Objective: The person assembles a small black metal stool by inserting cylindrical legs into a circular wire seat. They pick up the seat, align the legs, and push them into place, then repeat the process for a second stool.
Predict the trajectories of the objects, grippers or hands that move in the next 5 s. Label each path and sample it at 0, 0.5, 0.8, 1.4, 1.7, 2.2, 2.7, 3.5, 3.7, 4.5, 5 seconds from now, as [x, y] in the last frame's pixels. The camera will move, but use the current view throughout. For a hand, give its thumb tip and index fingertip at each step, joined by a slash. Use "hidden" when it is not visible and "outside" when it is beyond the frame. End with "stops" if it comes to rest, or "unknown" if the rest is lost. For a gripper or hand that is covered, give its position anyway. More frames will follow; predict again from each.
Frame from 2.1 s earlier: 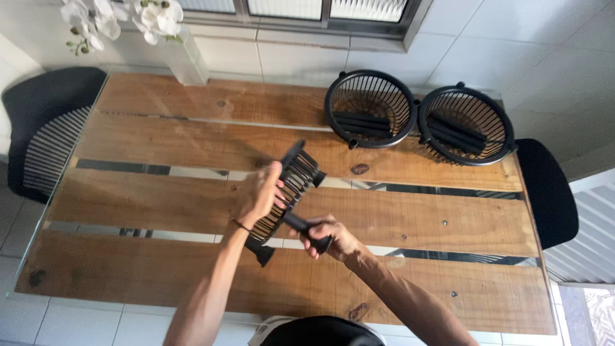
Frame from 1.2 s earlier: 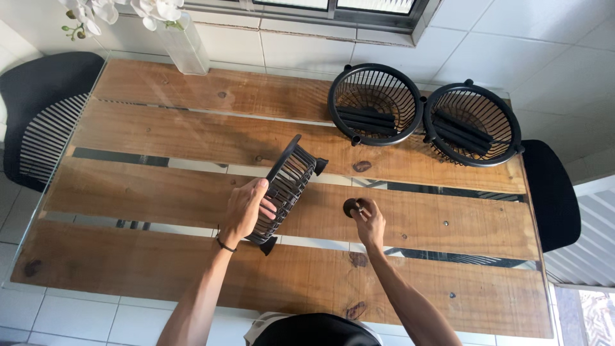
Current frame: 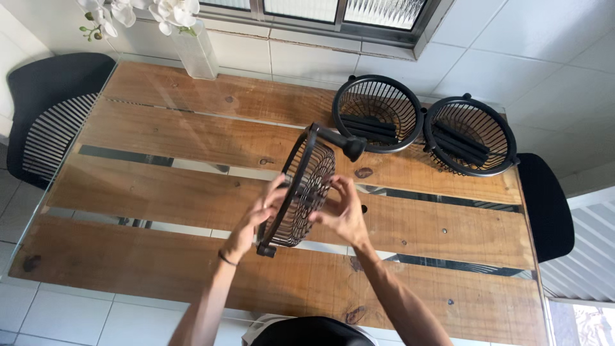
round black wire basket: [300, 189] [284, 201] [286, 207] [286, 188] [287, 187] [298, 185] [276, 179] [278, 180] [282, 179] [272, 178] [271, 176]
black flared foot: [344, 144] [318, 176] [322, 201] [315, 208] [312, 209] [311, 205] [302, 202] [304, 207] [306, 207] [323, 208] [333, 215]
black flared foot: hidden hidden hidden [309, 151] [312, 151] [321, 153] [293, 140] [300, 142] [304, 144] [298, 141] [307, 140]
left hand: [267, 209]/[280, 175] [287, 161]/[297, 170] [292, 181]/[298, 187] [291, 182]/[289, 190] [291, 177]/[288, 186] [289, 169]/[290, 172] [276, 176]/[280, 183] [280, 176]/[281, 184] [280, 176]/[284, 185] [278, 180]/[280, 186] [299, 200]/[292, 200]
right hand: [311, 219]/[328, 178] [304, 248]/[307, 217] [354, 184]/[333, 186] [327, 194]/[317, 203] [328, 197]/[315, 207] [333, 198]/[319, 196] [320, 185]/[307, 197] [326, 195]/[312, 200] [328, 199]/[315, 198] [334, 202]/[325, 205] [327, 222]/[336, 209]

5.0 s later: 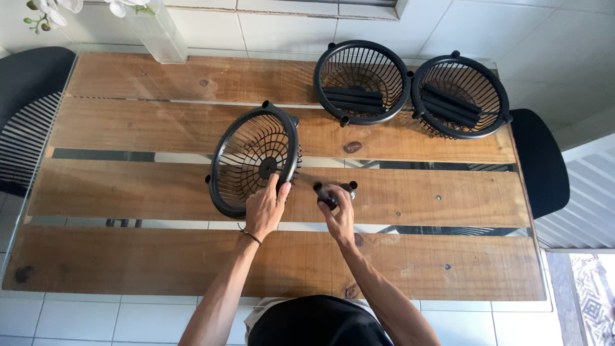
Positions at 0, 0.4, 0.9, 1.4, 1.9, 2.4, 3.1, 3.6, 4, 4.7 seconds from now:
round black wire basket: [257, 161] [257, 164] [261, 170] [275, 181] [265, 199] [269, 174] [278, 170] [268, 167] [262, 172] [270, 171]
black flared foot: [326, 195] [331, 205] [333, 203] [336, 204] stops
black flared foot: [290, 119] [291, 121] [294, 121] [304, 131] [289, 163] [309, 201] [301, 199] stops
left hand: [288, 184]/[282, 184] [289, 195]/[279, 196] [282, 212]/[277, 210] [285, 248]/[281, 221] [251, 153]/[268, 164] [282, 195]/[280, 196] [274, 173]/[274, 181] [267, 174]/[270, 180] [268, 180]/[269, 183] [272, 169]/[270, 176]
right hand: [321, 203]/[328, 189] [326, 209]/[333, 195] [329, 210]/[339, 217] [291, 187]/[300, 167] [279, 229]/[290, 193] [316, 174]/[306, 191] [326, 185]/[309, 191] [320, 178]/[304, 187] [313, 178]/[297, 191] [325, 188]/[310, 189]

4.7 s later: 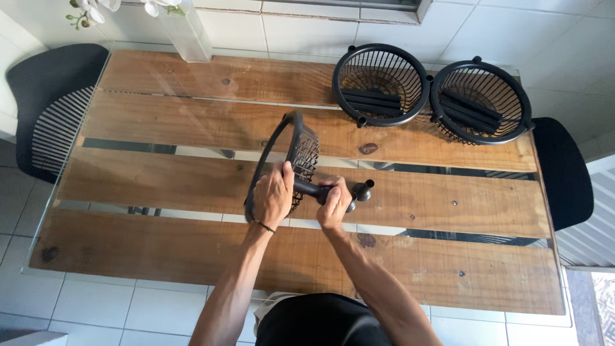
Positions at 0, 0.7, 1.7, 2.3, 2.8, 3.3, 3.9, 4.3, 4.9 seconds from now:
round black wire basket: [284, 165] [278, 159] [278, 143] [287, 97] [287, 86] stops
black flared foot: [362, 190] [362, 190] [362, 190] [362, 190] [362, 190] [362, 190] [362, 190] [362, 190] [337, 185]
black flared foot: [351, 205] [351, 205] [351, 205] [351, 205] [351, 205] [351, 205] [313, 177] [281, 142] [280, 145]
black flared foot: [313, 190] [310, 187] [324, 199] [311, 188] [302, 154] [274, 139] [262, 139] stops
left hand: [287, 163]/[284, 170] [278, 157]/[280, 166] [302, 177]/[294, 164] [295, 144]/[291, 132] [285, 135]/[286, 116] [278, 147]/[275, 135] [264, 147]/[264, 134] [269, 149]/[260, 134] [287, 185]/[275, 168]
right hand: [338, 183]/[322, 185] [329, 175]/[315, 184] [314, 213]/[329, 192] [306, 201]/[320, 183] [298, 167]/[308, 153] [292, 167]/[298, 139] [311, 176]/[316, 161] [277, 139]/[280, 124] [332, 189]/[341, 179]

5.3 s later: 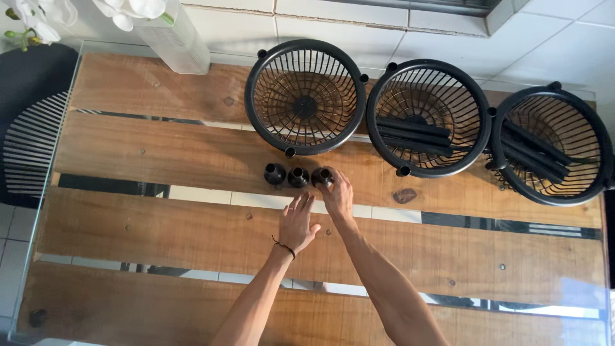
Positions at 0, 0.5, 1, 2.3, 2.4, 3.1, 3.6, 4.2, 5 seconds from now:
bunch of black tubes: [413, 136] [413, 136] [411, 135] [412, 198] [413, 199] [428, 198] [428, 197] [431, 195] [476, 184]
left hand: [318, 228]/[312, 196] [349, 229]/[341, 220] [394, 215]/[391, 188] [385, 213]/[396, 186] [383, 215]/[396, 188] [399, 214]/[384, 182] [397, 214]/[381, 179] [396, 212]/[378, 180] [421, 216]/[416, 193]
right hand: [318, 183]/[325, 166] [404, 224]/[407, 213] [420, 159]/[419, 118] [410, 219]/[420, 185] [411, 220]/[421, 187] [450, 204]/[453, 180] [451, 207]/[454, 180] [444, 211]/[462, 174] [488, 225]/[504, 201]

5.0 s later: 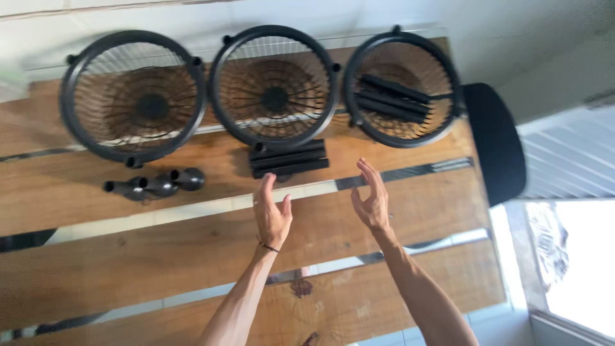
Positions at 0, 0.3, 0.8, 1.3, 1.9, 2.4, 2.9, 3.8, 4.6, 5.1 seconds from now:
bunch of black tubes: [393, 99] [393, 99] [390, 112] [418, 180] [402, 177] [400, 171] [399, 167] [412, 145] stops
left hand: [290, 196]/[274, 176] [354, 189]/[354, 163] [388, 165]/[384, 140] [369, 159]/[372, 140] [380, 193]/[380, 163] [376, 187]/[357, 157] [378, 187]/[356, 155] [274, 315]/[261, 293] [187, 273]/[140, 247] [183, 264]/[154, 229]
right hand: [357, 190]/[362, 164] [417, 146]/[423, 118] [402, 133]/[405, 95] [426, 184]/[420, 161] [415, 195]/[424, 162] [418, 185]/[439, 150] [421, 183]/[441, 147] [301, 316]/[301, 283] [237, 260]/[238, 225] [220, 224]/[221, 188]

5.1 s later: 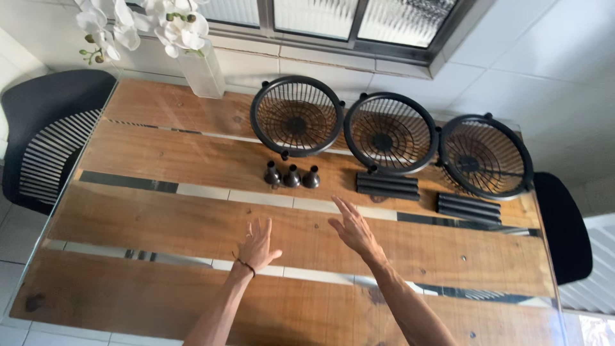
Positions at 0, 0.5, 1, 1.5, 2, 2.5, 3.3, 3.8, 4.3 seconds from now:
round black wire basket: [297, 116] [295, 121] [284, 118] [205, 179] [222, 218] [238, 232] [302, 273] [304, 263] [303, 242]
black flared foot: [273, 174] [273, 174] [273, 174] [269, 174] [265, 174] [295, 249] [345, 288] [340, 289] hidden
left hand: [279, 253]/[267, 220] [267, 240]/[260, 214] [268, 245]/[259, 216] [226, 231]/[216, 213] [229, 251]/[229, 249] [245, 251]/[250, 242] [306, 282]/[307, 275] [318, 288]/[305, 266] [317, 296]/[304, 280]
right hand: [329, 220]/[335, 196] [303, 163]/[297, 149] [296, 151]/[284, 143] [258, 183]/[233, 178] [269, 179]/[261, 158] [296, 254]/[294, 242] [348, 283]/[360, 262] [346, 302]/[342, 261] [341, 315]/[329, 270]

